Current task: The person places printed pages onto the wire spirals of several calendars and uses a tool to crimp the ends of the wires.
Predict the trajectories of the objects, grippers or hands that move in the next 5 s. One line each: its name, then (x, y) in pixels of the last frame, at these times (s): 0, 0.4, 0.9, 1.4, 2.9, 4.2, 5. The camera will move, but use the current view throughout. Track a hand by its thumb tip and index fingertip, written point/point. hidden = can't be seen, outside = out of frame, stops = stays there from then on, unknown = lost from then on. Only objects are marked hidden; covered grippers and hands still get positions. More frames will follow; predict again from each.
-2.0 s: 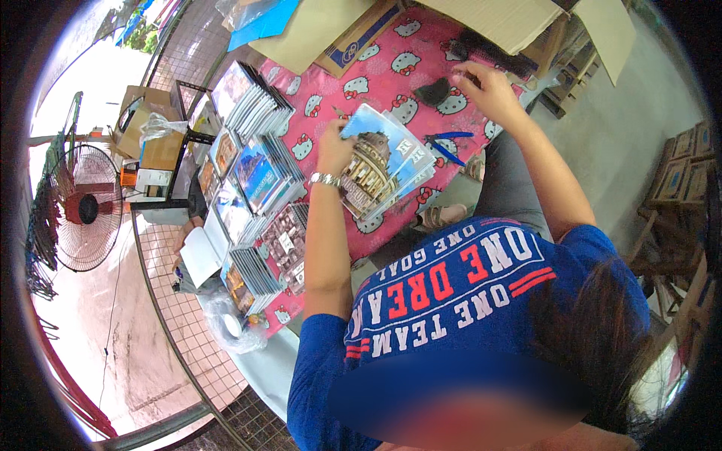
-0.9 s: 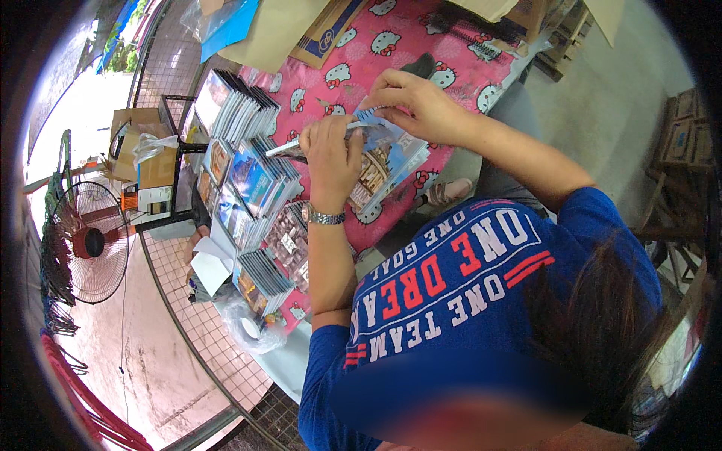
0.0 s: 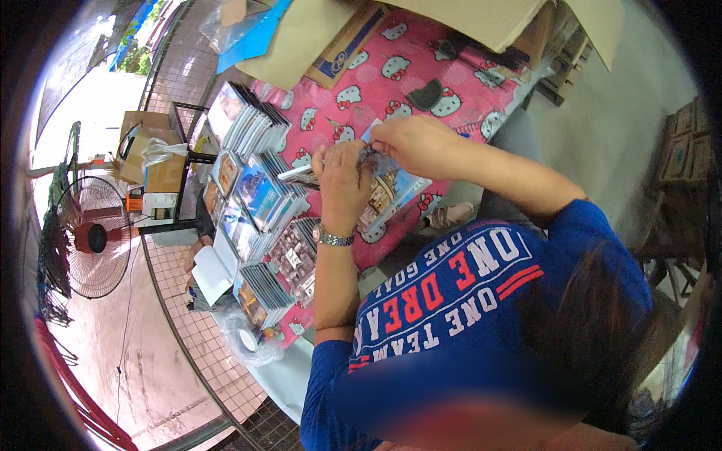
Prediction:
calendar with domed building cover: (333, 169) (335, 170) (345, 171) (357, 166) (351, 159) (364, 169) (371, 173)
dark green grip pad: (424, 95) (411, 96) (391, 150) (395, 140) hidden (422, 107) (356, 138)
black wire spiral: (373, 150) (387, 152) (403, 163) (428, 155) (364, 140) (430, 143) (407, 145)
left hand: (367, 163)/(362, 145) (374, 161)/(365, 149) (386, 174)/(362, 159) (389, 167)/(368, 152) (369, 154)/(348, 145) (362, 169)/(344, 159) (352, 173)/(336, 161)
right hand: (393, 156)/(377, 139) (396, 98)/(402, 80) (388, 149)/(373, 150) (384, 142)/(382, 138) (375, 138)/(367, 119) (421, 120)/(413, 97) (361, 148)/(347, 143)

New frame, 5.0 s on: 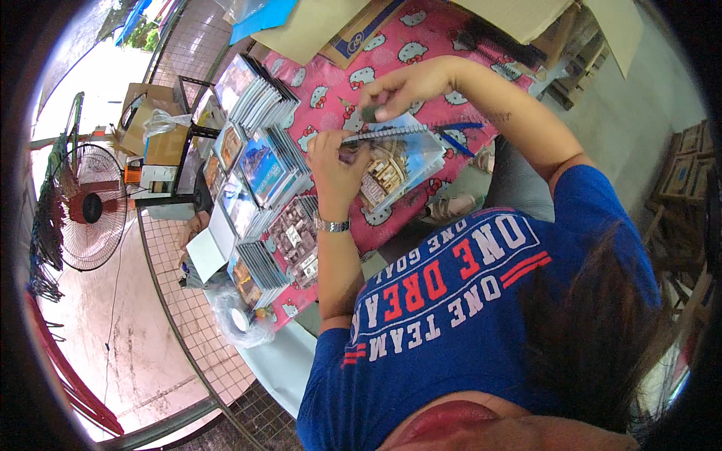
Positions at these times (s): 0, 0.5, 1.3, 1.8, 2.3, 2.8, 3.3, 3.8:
calendar with domed building cover: (384, 152) (382, 159) (382, 152) (394, 149) stops
dark green grip pad: (373, 113) (361, 98) (449, 76) (446, 81) (444, 86) (387, 109) (366, 120) (355, 110)
black wire spiral: (423, 126) (412, 127) (364, 130) (397, 122) (400, 128) (421, 127) (399, 133) (394, 134)
left hand: (364, 151)/(349, 136) (348, 153)/(331, 145) (357, 144)/(342, 135) (355, 148)/(342, 137) (357, 154)/(343, 146) (365, 145)/(348, 136) (364, 146)/(346, 134) (363, 144)/(343, 131)
right hand: (378, 123)/(362, 119) (354, 90)/(338, 104) (374, 129)/(375, 111) (372, 131)/(372, 120) (374, 113)/(384, 123) (384, 114)/(368, 114) (380, 129)/(367, 116) (358, 116)/(349, 122)

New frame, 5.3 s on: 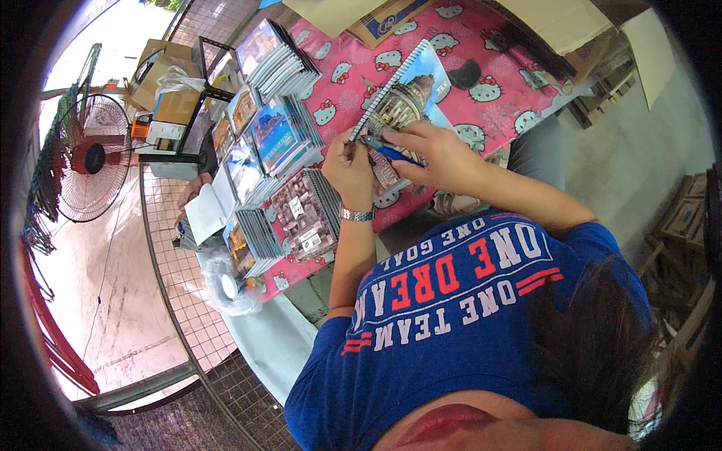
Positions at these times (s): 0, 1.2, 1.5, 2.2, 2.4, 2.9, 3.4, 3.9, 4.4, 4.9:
calendar with domed building cover: (404, 110) (300, 211) stops
calendar with domed building cover: (419, 154) (419, 154) (411, 137) (419, 125) (419, 122) (388, 117) (378, 120) (394, 122) (397, 125) (385, 128)
dark green grip pad: (464, 74) (464, 74) (464, 74) (464, 74) (464, 74) (464, 74) (464, 74) (421, 102) (426, 108) (411, 108)
blue-handled pliers: (390, 151) (479, 124) stops
black wire spiral: hidden hidden (486, 40) (433, 92) (423, 102) (411, 111) (407, 117) (437, 128) (426, 134) (432, 141)
left hand: (359, 138)/(354, 130) (284, 242)/(278, 244) (382, 113)/(375, 102) (361, 127)/(363, 110) (375, 129)/(378, 111) (401, 124)/(396, 111) (395, 132)/(399, 116) (394, 138)/(378, 126) (414, 144)/(392, 127) (411, 149)/(389, 124)
right hand: (400, 169)/(386, 134) (518, 57)/(519, 57) (478, 41)/(476, 31) (447, 98)/(431, 81) (438, 106)/(421, 96) (427, 115)/(412, 105) (413, 115)/(406, 107) (428, 108)/(394, 97) (440, 135)/(406, 126) (434, 125)/(393, 119)

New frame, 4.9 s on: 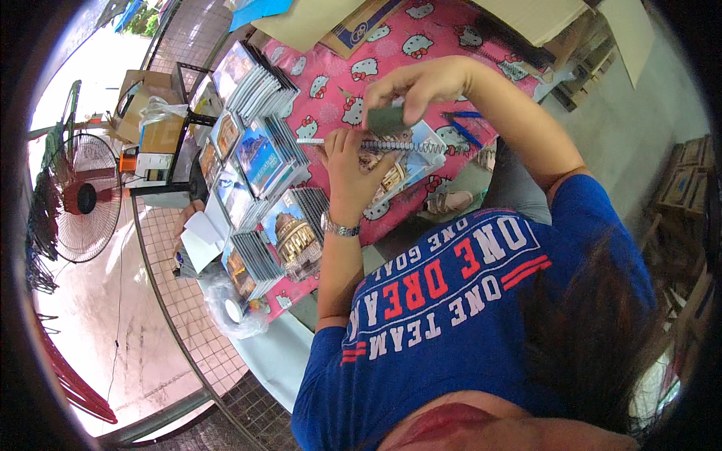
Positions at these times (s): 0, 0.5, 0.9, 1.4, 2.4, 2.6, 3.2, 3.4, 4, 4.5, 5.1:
calendar with domed building cover: (359, 151) (373, 148) (393, 149) (391, 149) (374, 123) (377, 117) (300, 170) (281, 231) (296, 234) stops
calendar with domed building cover: (398, 167) (398, 167) (398, 167) (398, 167) (398, 167) (398, 167) (398, 167) (398, 167) (398, 167) (395, 145) (402, 145)
dark green grip pad: (387, 120) (371, 120) (389, 115) (359, 121) (437, 77) stops
blue-handled pliers: (461, 124) (461, 124) (461, 124) (461, 124) (466, 116) (373, 167) (424, 111) (458, 121) (465, 125) stops
black wire spiral: (415, 147) (403, 138) (425, 132) (393, 131) (357, 98) (361, 100) (302, 164) hidden hidden hidden hidden
black wire spiral: hidden hidden hidden hidden hidden hidden hidden hidden hidden (477, 25) (433, 63)
left hand: (395, 157)/(369, 134) (371, 150)/(350, 133) (385, 146)/(359, 132) (353, 147)/(340, 133) (336, 140)/(333, 138) (339, 144)/(335, 137) (263, 191)/(256, 183) (253, 195)/(250, 190) (287, 226)/(270, 220) (382, 121)/(375, 109) (377, 120)/(369, 109)
right hand: (414, 132)/(373, 130) (393, 126)/(356, 126) (418, 120)/(368, 119) (377, 128)/(351, 123) (463, 135)/(469, 105) (394, 179)/(373, 141) (432, 137)/(418, 102) (463, 129)/(453, 104) (484, 53)/(483, 45) (477, 34)/(468, 24) (437, 68)/(429, 58)

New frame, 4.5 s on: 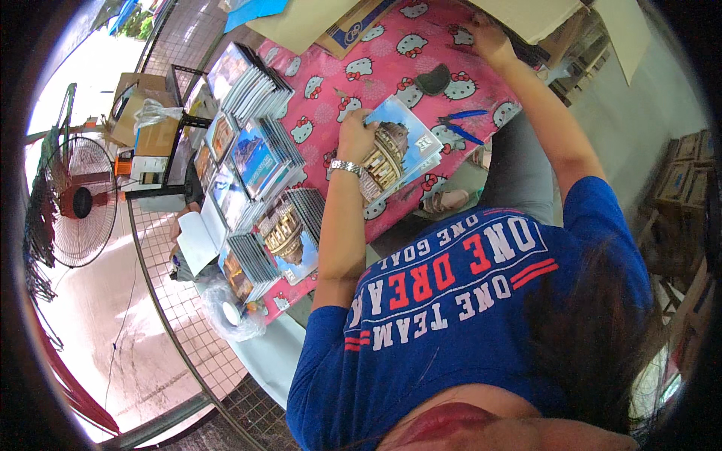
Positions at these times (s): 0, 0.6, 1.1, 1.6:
black wire spiral: (472, 27) (427, 65) (413, 88) (390, 116)
left hand: (377, 123)/(370, 112) (373, 122)/(364, 112) (358, 128)/(349, 119) (367, 140)/(364, 127)
right hand: (471, 36)/(462, 26) (432, 70)/(423, 61) (420, 92)/(409, 80) (409, 116)/(394, 110)

